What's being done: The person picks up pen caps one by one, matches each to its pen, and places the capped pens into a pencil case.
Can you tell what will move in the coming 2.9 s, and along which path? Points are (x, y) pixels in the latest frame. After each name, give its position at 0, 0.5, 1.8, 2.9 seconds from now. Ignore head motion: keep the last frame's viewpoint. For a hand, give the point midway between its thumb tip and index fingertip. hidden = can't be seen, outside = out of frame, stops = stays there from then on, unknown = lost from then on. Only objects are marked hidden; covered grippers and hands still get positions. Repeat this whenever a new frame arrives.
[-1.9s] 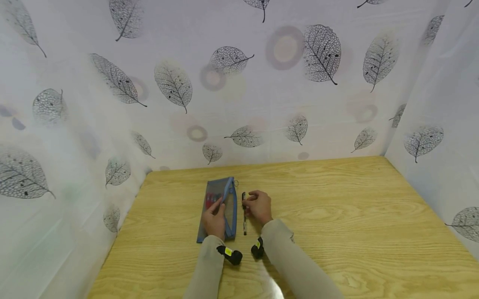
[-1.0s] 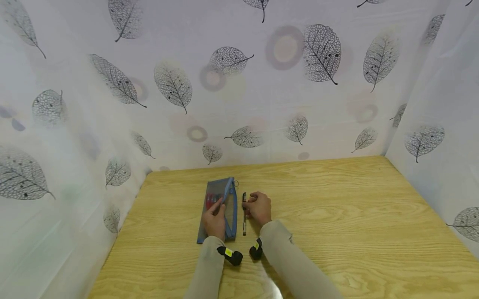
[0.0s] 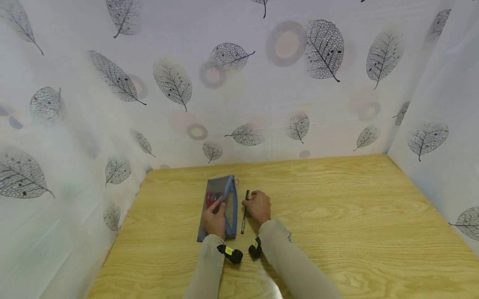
black capped pen: (245, 212) (245, 212) (245, 209) (229, 210)
right hand: (248, 198) (247, 198) (246, 197) (231, 199)

